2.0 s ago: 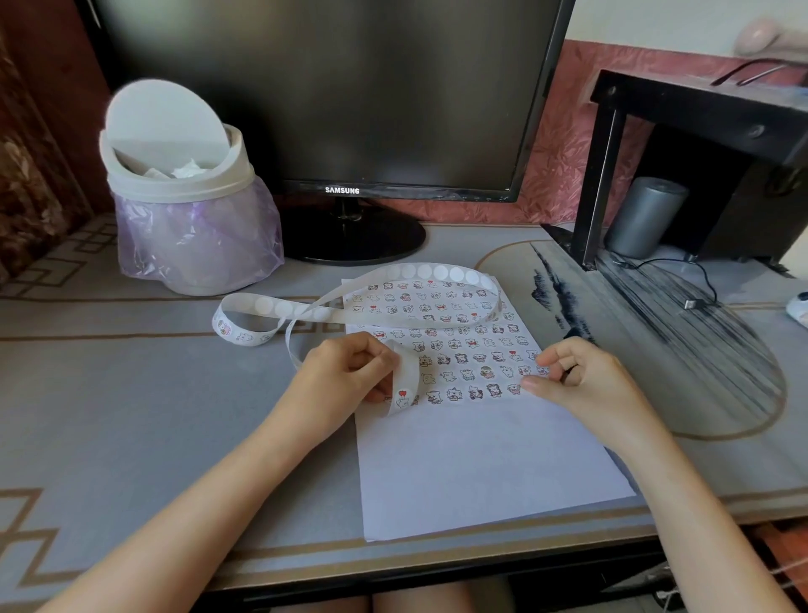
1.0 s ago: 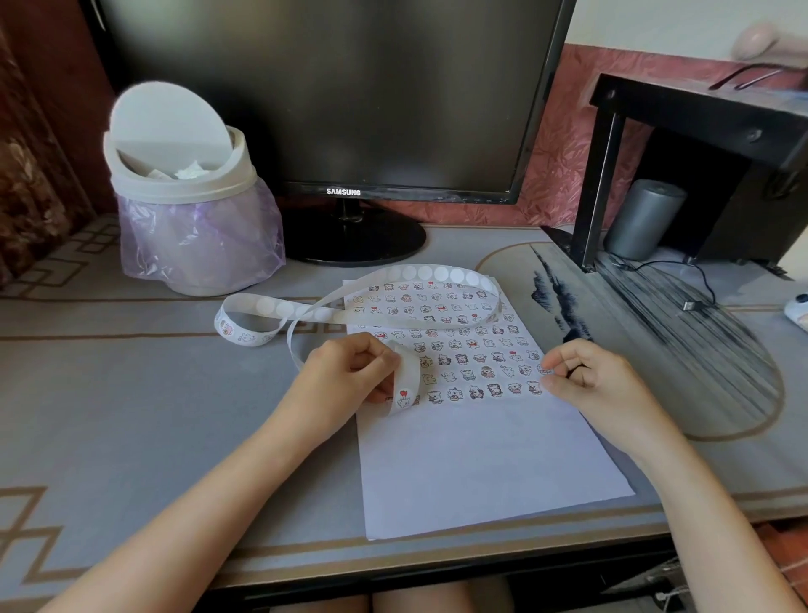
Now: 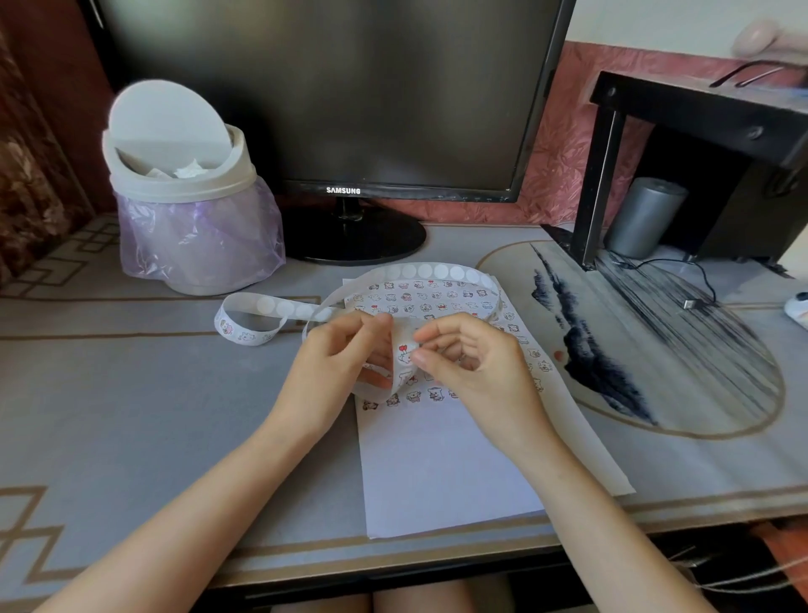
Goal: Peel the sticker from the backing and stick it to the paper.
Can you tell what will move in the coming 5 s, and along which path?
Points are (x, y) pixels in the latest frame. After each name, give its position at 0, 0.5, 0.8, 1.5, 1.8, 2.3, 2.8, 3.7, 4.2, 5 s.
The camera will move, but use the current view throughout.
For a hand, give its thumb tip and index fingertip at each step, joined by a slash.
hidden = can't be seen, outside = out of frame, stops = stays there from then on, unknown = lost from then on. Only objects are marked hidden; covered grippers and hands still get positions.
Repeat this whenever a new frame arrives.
long white sticker backing strip: (403, 331) (404, 329) (407, 339) (408, 356) stops
cartoon sticker with red heart: (404, 354) (409, 356) (418, 359) (558, 376) (558, 371) (556, 380) stops
left hand: (388, 317)/(398, 347) (403, 334)/(402, 352) (401, 336)/(398, 356) (402, 352)/(397, 368) stops
right hand: (408, 355)/(413, 340) (411, 357)/(415, 351) (423, 362)/(428, 359) (555, 373)/(557, 376) (559, 365)/(561, 367) (555, 379)/(556, 377) (551, 380)/(556, 378) (546, 380)/(559, 364) (547, 371)/(557, 364) (542, 371)/(555, 364)

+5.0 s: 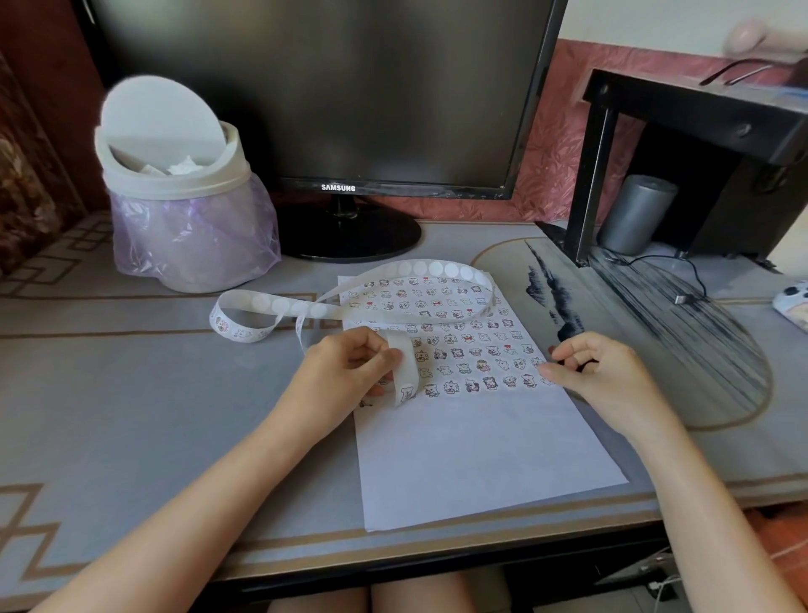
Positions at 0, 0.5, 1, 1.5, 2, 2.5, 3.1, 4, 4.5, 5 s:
long white sticker backing strip: (404, 351) (399, 344) (366, 313) (373, 314) (376, 314) (374, 329) stops
small cartoon animal sticker: (407, 393) (401, 377) (374, 342) (381, 331) (378, 337) (369, 408) (368, 419) stops
left hand: (398, 349)/(391, 366) (389, 333)/(385, 349) (357, 301)/(360, 318) (370, 315)/(373, 323) (369, 318)/(370, 330) (361, 330)/(364, 341) stops
right hand: (536, 366)/(549, 359) (469, 328)/(471, 329) (374, 338)/(377, 331) (383, 327)/(385, 320) (381, 333)/(384, 335) (367, 402)/(373, 402) (365, 412)/(371, 416) (365, 415)/(376, 418) (361, 400)/(387, 389) (371, 410)/(383, 397)

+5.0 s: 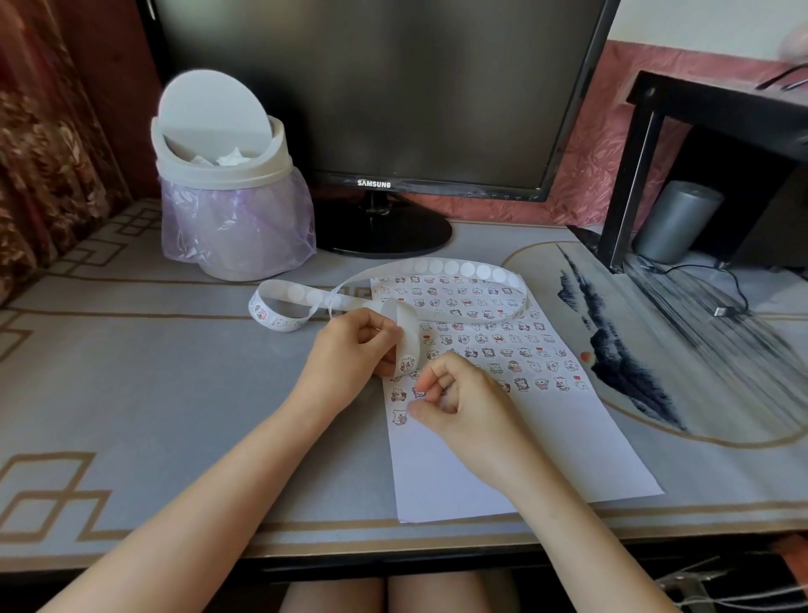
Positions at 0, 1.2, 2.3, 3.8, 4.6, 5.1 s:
small cartoon animal sticker: (407, 364) (418, 332) (426, 407) stops
left hand: (394, 325)/(397, 336) (410, 309)/(412, 322) (404, 327)/(405, 340) (406, 328)/(406, 342) (406, 329)/(405, 343) (400, 312)/(403, 327)
right hand: (402, 404)/(415, 392) (416, 334)/(422, 319) (418, 398)/(427, 399) (415, 403)/(426, 405) (418, 392)/(435, 389) (433, 366)/(438, 363)

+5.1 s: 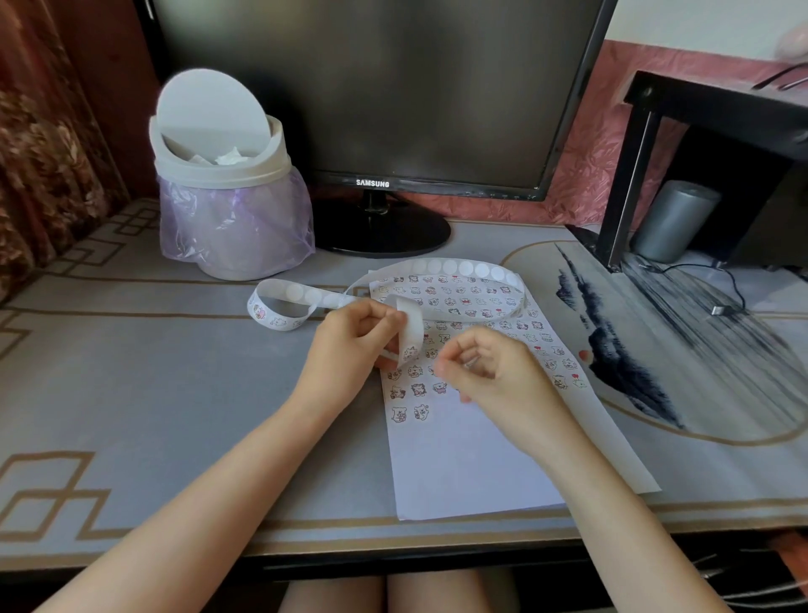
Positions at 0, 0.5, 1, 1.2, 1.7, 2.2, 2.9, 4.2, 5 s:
long white sticker backing strip: (412, 320) (414, 307) (418, 304) (416, 304) (423, 307) (417, 319) (420, 324) stops
round cartoon animal sticker: (410, 353) (414, 329) (423, 326) (422, 325) (422, 333) (436, 335) (447, 407) stops
left hand: (399, 311)/(402, 325) (393, 291)/(405, 317) (412, 316)/(418, 319) (413, 317)/(418, 320) (411, 315)/(417, 330) (406, 317)/(409, 333) (407, 325)/(409, 340) stops
right hand: (431, 365)/(436, 361) (413, 332)/(430, 318) (423, 329)/(425, 314) (424, 329)/(425, 314) (422, 337)/(423, 331) (436, 337)/(441, 334) (443, 397)/(444, 396) (436, 399)/(442, 403) (439, 389)/(462, 383)

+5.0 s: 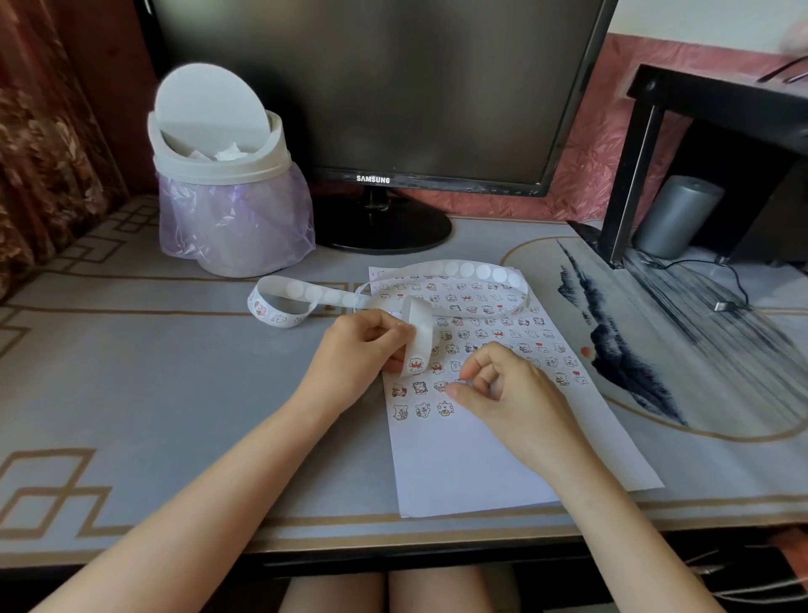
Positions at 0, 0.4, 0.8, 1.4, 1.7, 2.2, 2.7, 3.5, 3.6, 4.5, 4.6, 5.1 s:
long white sticker backing strip: (423, 322) (420, 318) (413, 303) (418, 305) (422, 308) (421, 319) (424, 326) stops
cartoon sticker with red bow: (417, 364) (415, 354) (413, 335) (427, 326) (425, 331) (451, 336) (467, 402) stops
left hand: (410, 325)/(411, 340) (408, 315)/(410, 331) (401, 296)/(406, 313) (418, 313)/(420, 322) (419, 316)/(420, 327) (411, 317)/(411, 329) (415, 329)/(414, 339) stops
right hand: (440, 386)/(464, 380) (447, 376)/(458, 376) (416, 336)/(429, 319) (430, 329)/(430, 319) (428, 333)/(429, 327) (454, 336)/(457, 333) (461, 393)/(465, 393) (459, 397)/(467, 395) (458, 397)/(466, 395) (468, 385)/(479, 380) (461, 390)/(477, 381) (468, 392)/(473, 382)

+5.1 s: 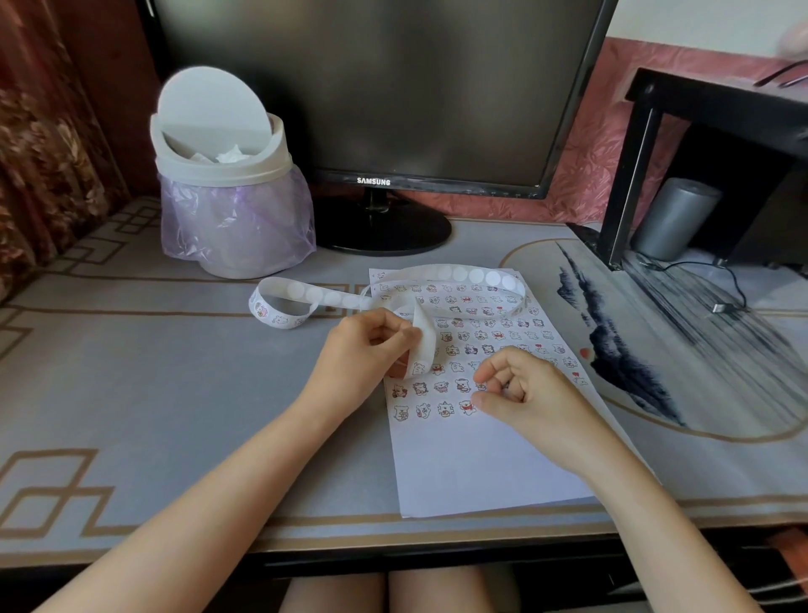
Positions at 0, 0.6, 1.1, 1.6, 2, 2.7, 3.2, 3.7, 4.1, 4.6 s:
long white sticker backing strip: (425, 330) (417, 304) (419, 305) (425, 306) (423, 319) (427, 329) stops
pale cartoon animal sticker: (418, 368) (417, 335) (428, 327) (428, 335) (442, 330) (490, 402) stops
left hand: (415, 329)/(414, 341) (405, 296)/(410, 312) (425, 317)/(422, 324) (417, 314)/(421, 328) (410, 317)/(414, 330) (413, 329)/(416, 342) stops
right hand: (468, 393)/(473, 383) (420, 335)/(427, 323) (431, 328)/(434, 318) (429, 333)/(430, 330) (445, 332)/(446, 332) (483, 392)/(490, 392) (480, 395)/(488, 394) (481, 396)/(488, 396) (481, 396)/(490, 398) (480, 395)/(495, 384)

